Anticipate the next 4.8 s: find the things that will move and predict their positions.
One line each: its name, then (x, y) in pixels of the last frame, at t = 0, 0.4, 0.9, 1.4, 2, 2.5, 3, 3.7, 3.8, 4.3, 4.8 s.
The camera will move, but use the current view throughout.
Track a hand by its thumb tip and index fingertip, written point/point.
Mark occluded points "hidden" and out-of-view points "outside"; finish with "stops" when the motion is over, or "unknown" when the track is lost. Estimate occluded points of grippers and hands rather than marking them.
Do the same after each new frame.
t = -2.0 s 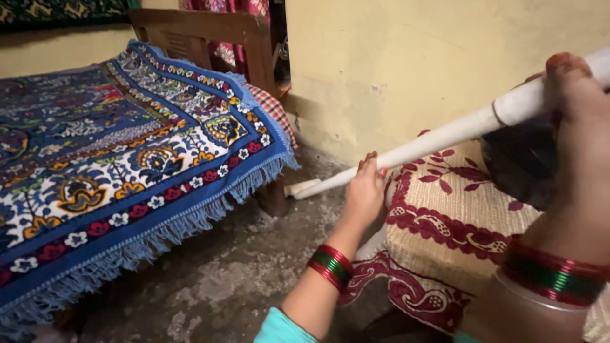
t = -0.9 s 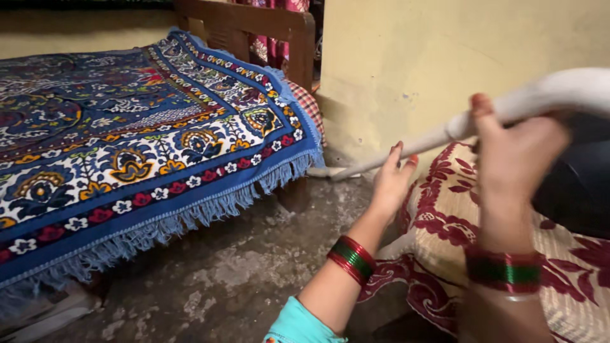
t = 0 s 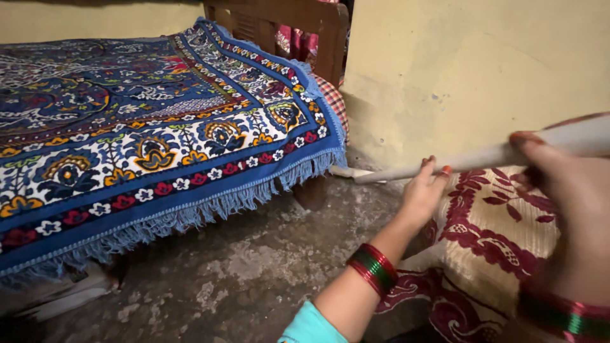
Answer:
white vacuum cleaner wand with floor nozzle: (446, 164) (435, 157) (445, 157) (455, 169) (461, 171) (447, 161) (453, 176) (447, 189) (444, 185) (449, 180) (442, 172)
left hand: (445, 171)/(429, 159) (430, 166)/(415, 161) (435, 167)/(416, 163) (445, 172)/(426, 165) (458, 176)/(430, 167) (444, 175)/(416, 165) (456, 183)/(420, 171) (425, 174)/(403, 181) (420, 173)/(401, 181) (431, 169)/(407, 164) (428, 176)/(418, 164)
right hand: (515, 140)/(519, 163) (481, 143)/(500, 146) (477, 135)/(498, 139) (538, 144)/(517, 157) (553, 152)/(545, 151) (480, 144)/(489, 150) (541, 156)/(535, 163) (537, 171)/(524, 169) (531, 176)/(526, 175) (537, 167)/(529, 162) (514, 153)/(508, 149)

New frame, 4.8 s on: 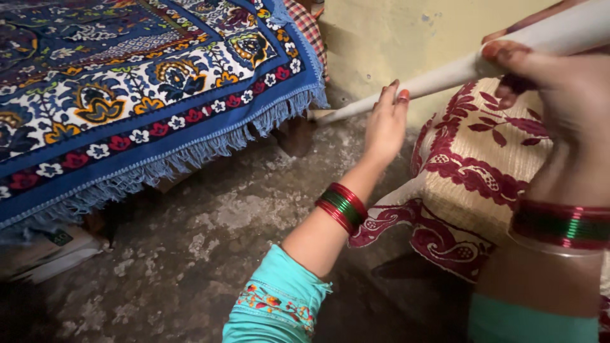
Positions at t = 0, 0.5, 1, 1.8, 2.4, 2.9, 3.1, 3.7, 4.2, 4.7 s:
white vacuum cleaner wand with floor nozzle: (419, 86) (418, 92) (419, 84) (436, 113) (453, 109) (443, 71) (452, 75) (446, 61) (459, 72) (505, 97)
left hand: (406, 94)/(396, 83) (401, 84)/(399, 81) (410, 96)/(392, 82) (416, 126)/(418, 97) (433, 125)/(430, 100) (428, 91)/(417, 72) (435, 95)/(425, 75) (436, 86)/(417, 63) (441, 92)/(429, 73) (474, 108)/(465, 112)
right hand: (496, 46)/(492, 45) (508, 57)/(501, 67) (479, 57)/(484, 49) (529, 51)/(528, 47) (555, 15)/(548, 23) outside outside outside outside outside

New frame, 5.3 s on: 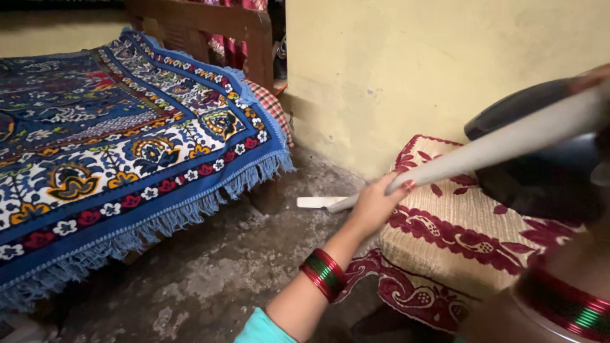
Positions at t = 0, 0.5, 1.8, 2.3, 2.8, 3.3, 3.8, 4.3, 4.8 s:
white vacuum cleaner wand with floor nozzle: (424, 174) (393, 146) (387, 165) (392, 175) (373, 161) (380, 157) (415, 131) (417, 150) (417, 134)
left hand: (408, 186)/(398, 174) (390, 174)/(366, 155) (382, 177)/(373, 162) (380, 187)/(380, 165) (366, 176)/(359, 160) (387, 170)/(368, 152) (400, 160)/(383, 141) (412, 170)/(385, 155) (412, 168)/(382, 151)
right hand: (587, 71)/(564, 75) (470, 78)/(479, 80) (474, 93)/(469, 98) (482, 107)/(483, 104) (441, 103)/(453, 99) (437, 85)/(444, 89) (443, 68)/(462, 94) (441, 106)/(456, 118) (401, 138)/(420, 142)

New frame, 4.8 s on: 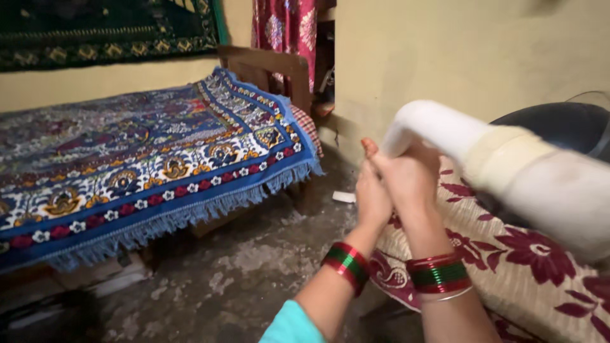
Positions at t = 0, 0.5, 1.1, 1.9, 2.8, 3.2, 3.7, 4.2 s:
white vacuum cleaner wand with floor nozzle: (393, 145) (356, 186) (330, 198) (323, 199) (325, 202) (340, 204) (374, 209) (385, 206)
left hand: (393, 171)/(376, 158) (374, 194)/(356, 175) (343, 205)/(340, 186) (340, 209)/(327, 185) (341, 212)/(329, 194) (356, 224)/(336, 194) (376, 218)/(374, 199) (382, 216)/(382, 197)
right hand: (367, 146)/(390, 150) (355, 172)/(368, 171) (332, 187)/(343, 186) (345, 175)/(356, 178) (335, 185)/(338, 182) (365, 193)/(368, 190) (400, 185)/(403, 182) (420, 178)/(419, 172)

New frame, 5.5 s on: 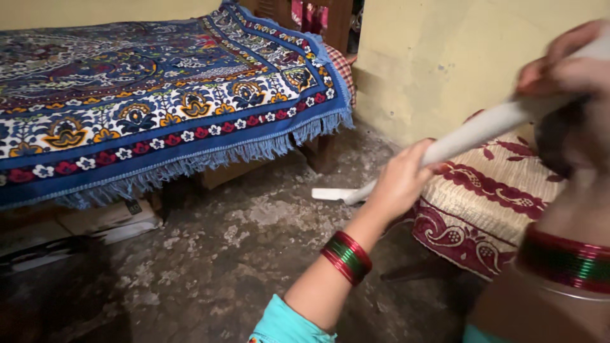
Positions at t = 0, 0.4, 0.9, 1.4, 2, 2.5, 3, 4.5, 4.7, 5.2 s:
white vacuum cleaner wand with floor nozzle: (440, 151) (423, 110) (360, 101) (359, 85) (360, 114) (366, 127) (351, 124) (295, 128) (290, 130) (290, 118)
left hand: (434, 165)/(431, 142) (402, 149)/(396, 125) (343, 126)/(341, 101) (331, 121)/(322, 78) (379, 117)/(365, 104) (363, 116)/(352, 104) (346, 122)/(332, 115) (279, 126)/(283, 108) (272, 128)/(273, 115) (272, 106)/(271, 94)
right hand: (533, 80)/(534, 71) (462, 46)/(467, 42) (356, 47)/(370, 44) (350, 95)/(359, 100) (369, 104)/(355, 116) (356, 129)/(355, 124) (337, 132)/(342, 133) (309, 147)/(304, 115) (305, 125)/(300, 129) (302, 141)/(303, 116)

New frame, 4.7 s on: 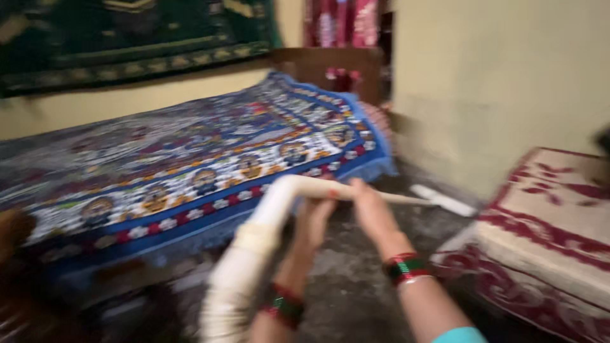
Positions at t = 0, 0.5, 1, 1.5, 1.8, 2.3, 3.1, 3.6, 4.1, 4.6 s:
white vacuum cleaner wand with floor nozzle: (345, 192) (346, 185) (353, 197) (373, 201) (407, 206) (379, 205) (385, 207) (382, 211) (373, 206) (357, 214)
left hand: (329, 195)/(329, 182) (331, 180)/(328, 168) (333, 194)/(331, 182) (356, 196)/(353, 185) (348, 189)/(350, 182) (371, 201)/(359, 192) (386, 210)/(375, 195) (382, 213)/(377, 204) (365, 211)/(362, 197) (314, 222)/(319, 205)
right hand: (358, 187)/(353, 189) (357, 203)/(356, 181) (365, 200)/(360, 196) (378, 200)/(377, 194) (371, 202)/(367, 183) (379, 202)/(376, 194) (386, 204)/(382, 193) (384, 209)/(382, 197) (382, 208)/(376, 195) (366, 219)/(364, 204)

